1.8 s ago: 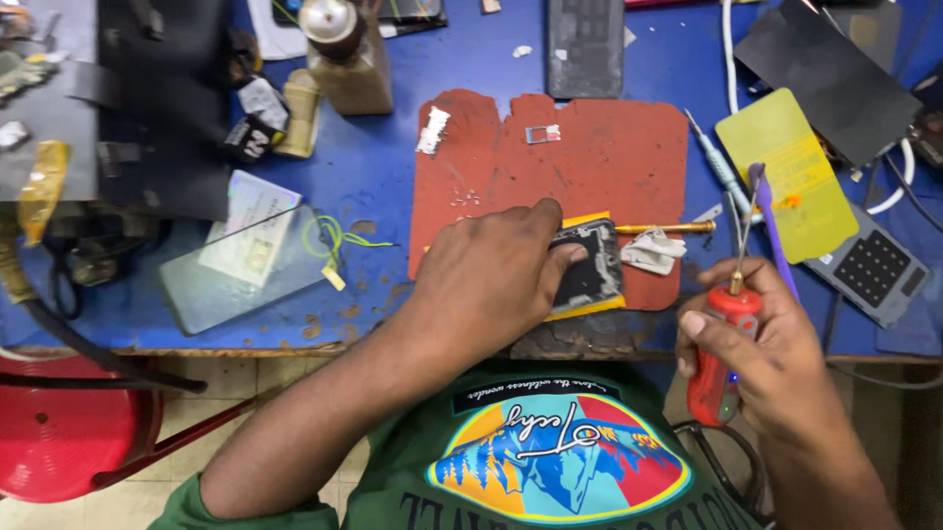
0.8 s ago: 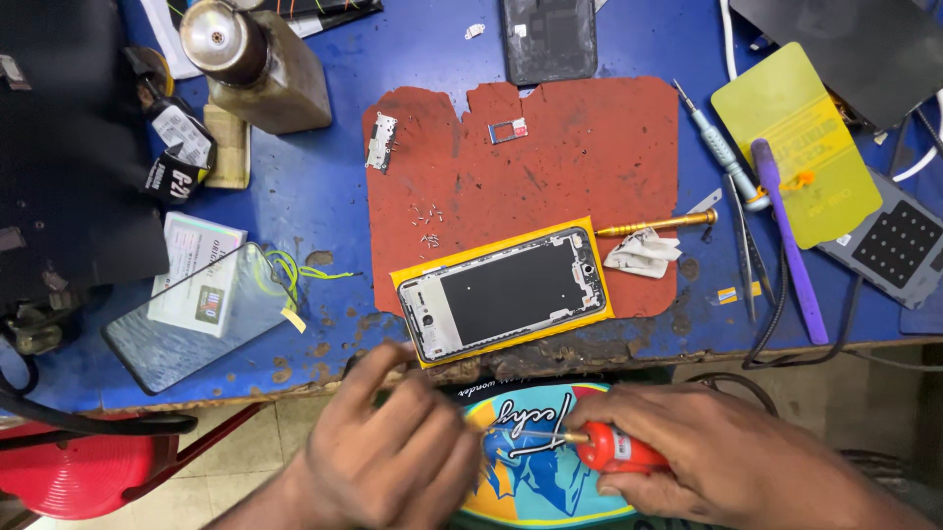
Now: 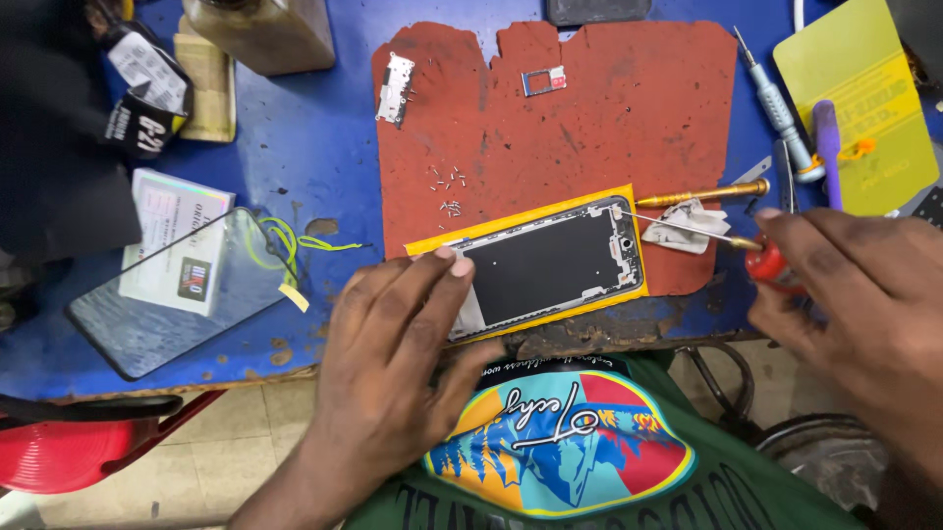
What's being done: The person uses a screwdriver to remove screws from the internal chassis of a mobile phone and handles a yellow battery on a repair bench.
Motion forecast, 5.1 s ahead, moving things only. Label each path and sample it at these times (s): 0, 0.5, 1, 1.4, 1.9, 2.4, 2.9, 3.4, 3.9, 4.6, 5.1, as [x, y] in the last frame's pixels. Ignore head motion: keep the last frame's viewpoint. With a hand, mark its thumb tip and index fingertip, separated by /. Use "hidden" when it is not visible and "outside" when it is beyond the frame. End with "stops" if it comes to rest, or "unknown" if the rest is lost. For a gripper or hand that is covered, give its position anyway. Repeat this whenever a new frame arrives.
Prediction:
red electric screwdriver tool: [766, 261] [737, 236] [715, 235] [728, 236] [681, 240] [733, 229] [718, 232] [699, 234] [676, 237] [772, 299] [626, 337]
opened phone chassis: [533, 272] [521, 273] [522, 275] [521, 275] [520, 276] [521, 271] [522, 272] [521, 273] [520, 274] [541, 258] [558, 258]
left hand: [484, 340]/[448, 265] [477, 350]/[435, 251] [474, 349]/[434, 251] [471, 350]/[433, 252] [473, 349]/[428, 253] [475, 348]/[427, 249] [475, 348]/[428, 249] [474, 349]/[428, 250] [473, 348]/[427, 253] [525, 273]/[529, 228] [560, 204]/[559, 194]
right hand: [775, 267]/[772, 215] [760, 239]/[735, 191] [746, 235]/[711, 186] [755, 231]/[723, 192] [701, 240]/[676, 195] [759, 223]/[727, 183] [747, 224]/[714, 185] [715, 231]/[693, 189] [694, 232]/[668, 188] [762, 334]/[749, 256] [618, 365]/[609, 306]

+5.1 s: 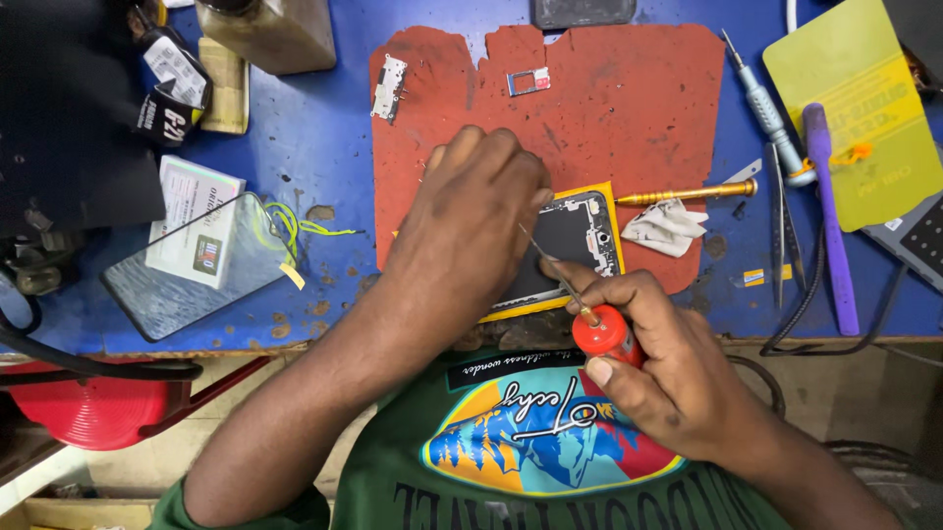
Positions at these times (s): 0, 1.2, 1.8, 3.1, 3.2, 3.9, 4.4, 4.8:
red electric screwdriver tool: [604, 333] [617, 331] [611, 331] [606, 333] [606, 333] [651, 306] [613, 252] [611, 240]
opened phone chassis: [542, 253] [514, 262] [511, 262] [510, 264] [510, 264] [505, 266] [505, 269] [519, 273]
left hand: [540, 201]/[540, 191] [378, 226]/[363, 223] [424, 281]/[412, 281] [409, 221]/[414, 238] [392, 234]/[393, 242] [249, 230]/[241, 193] [464, 339]/[450, 305] [462, 336]/[473, 295]
right hand: [594, 359]/[591, 302] [613, 349]/[599, 305] [609, 355]/[595, 306] [598, 352]/[589, 303] [600, 353]/[589, 303] [641, 337]/[641, 267] [627, 280]/[597, 232] [636, 260]/[599, 206]

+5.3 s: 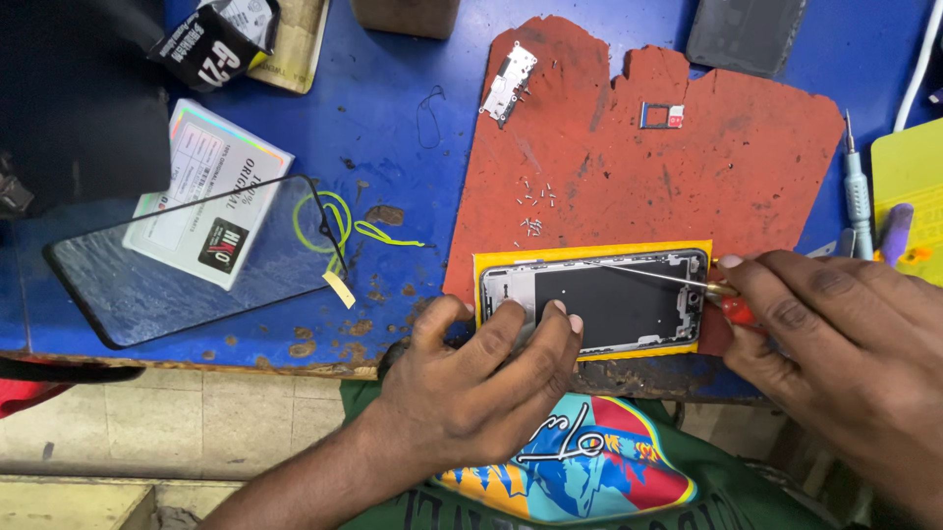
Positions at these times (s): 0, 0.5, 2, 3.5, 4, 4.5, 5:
red electric screwdriver tool: [735, 308] [734, 308] [714, 306] [662, 304] [696, 310] [680, 307] [698, 308]
left hand: [549, 369]/[568, 330] [547, 373]/[567, 331] [549, 370]/[571, 329] [544, 355]/[553, 338] stops
right hand: [736, 317]/[737, 264] [738, 317]/[736, 262] [728, 321]/[717, 268] [680, 317]/[665, 252] [717, 306]/[696, 256] [701, 309]/[684, 257] [719, 312]/[706, 284]

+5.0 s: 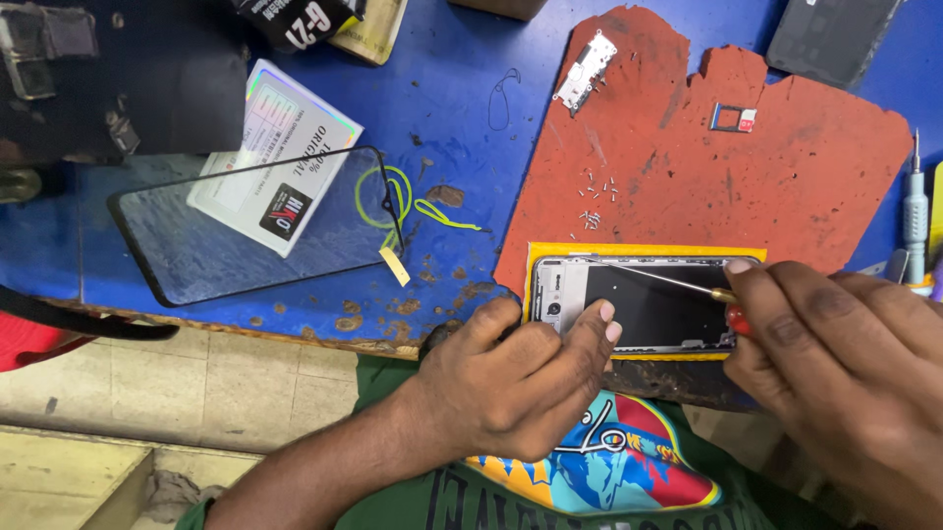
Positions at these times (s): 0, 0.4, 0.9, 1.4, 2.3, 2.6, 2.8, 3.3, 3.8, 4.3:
red electric screwdriver tool: [737, 315] [712, 313] [722, 313] [762, 327] [691, 365] [691, 364] [688, 363] [687, 360] [686, 358] [722, 373]
left hand: [580, 352]/[593, 336] [582, 350]/[588, 337] [581, 353]/[590, 338] [572, 346]/[589, 319] [562, 249]/[566, 226] [563, 276]/[568, 262] [558, 281]/[557, 271] [574, 277]/[571, 259] [555, 270]/[563, 251] [538, 250]/[523, 256]
right hand: [757, 321]/[748, 292] [731, 320]/[724, 262] [734, 322]/[729, 262] [748, 332]/[759, 272] [689, 394]/[662, 325] [687, 392]/[660, 322] [686, 389]/[660, 319] [685, 388]/[661, 319] [686, 385]/[661, 318] [702, 400]/[701, 321]

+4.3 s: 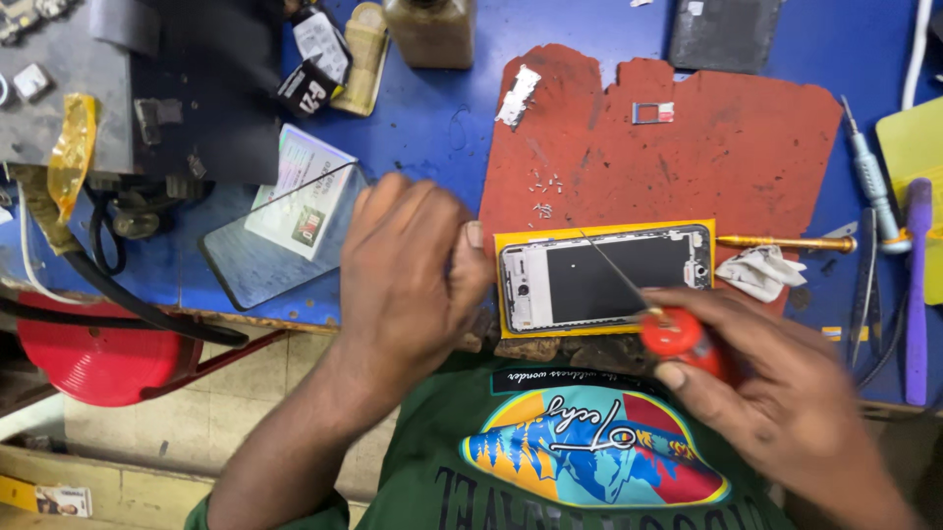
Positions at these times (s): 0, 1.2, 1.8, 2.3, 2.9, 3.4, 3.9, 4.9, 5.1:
red electric screwdriver tool: [678, 339] [676, 292] [666, 294] [668, 293] [649, 287] [650, 244] [626, 118] [576, 117] [578, 136]
opened phone chassis: [606, 278] [607, 288] [605, 288] [605, 289] [601, 289] [590, 292] [589, 293] [581, 297] [584, 298]
left hand: [482, 238]/[468, 243] [586, 334]/[578, 271] [586, 338]/[580, 274] [583, 337]/[582, 273] [564, 343]/[546, 281] [535, 343]/[487, 250] [532, 342]/[477, 244] [531, 344]/[472, 231] [533, 348]/[466, 225]
right hand: [662, 365]/[655, 295] [679, 325]/[670, 246] [671, 322]/[667, 249] [671, 316]/[666, 247] [658, 309]/[656, 257] [674, 258]/[634, 199] [656, 173]/[587, 134] [604, 180]/[538, 150] [587, 211]/[530, 187]

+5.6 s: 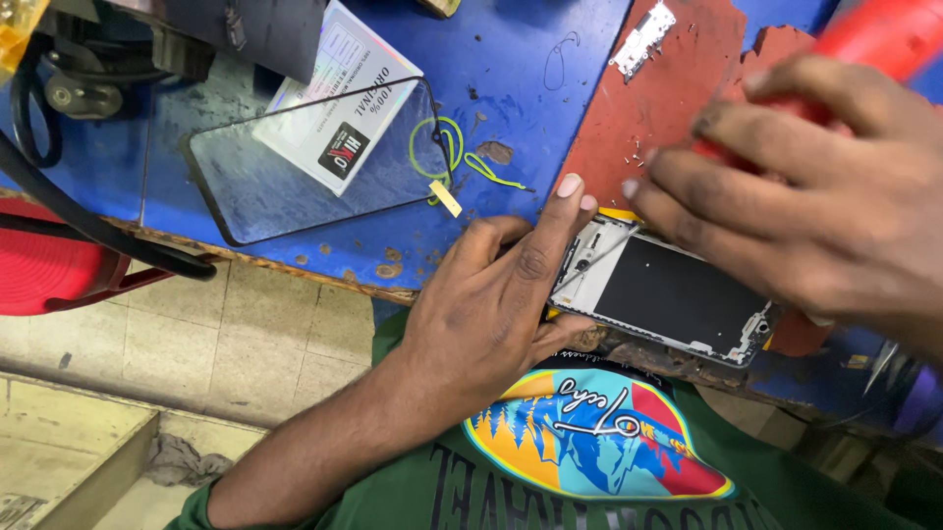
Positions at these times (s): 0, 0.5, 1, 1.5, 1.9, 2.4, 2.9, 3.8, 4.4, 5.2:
red electric screwdriver tool: [803, 103] [713, 345] [723, 389] [709, 363] [704, 363] [707, 363] [712, 366] [705, 367] [699, 367] [825, 374]
opened phone chassis: [663, 291] [676, 277] [699, 263] [698, 257] [696, 261] [690, 262] [692, 265] [693, 265] [691, 264] [687, 260]
left hand: [585, 334]/[567, 180] [587, 325]/[576, 187] [588, 305]/[608, 199] [567, 303]/[596, 211] [571, 305]/[585, 214] [566, 307]/[586, 212] [571, 305]/[586, 213] [572, 305]/[586, 212] [565, 306]/[588, 207] [562, 309]/[600, 208]
right hand: [734, 249]/[650, 184] [709, 387]/[703, 305] [715, 400]/[742, 335] [708, 379]/[723, 327] [702, 371]/[714, 325] [709, 372]/[720, 326] [715, 375]/[724, 339] [698, 376]/[718, 328] [696, 379]/[712, 330] [820, 386]/[833, 327]

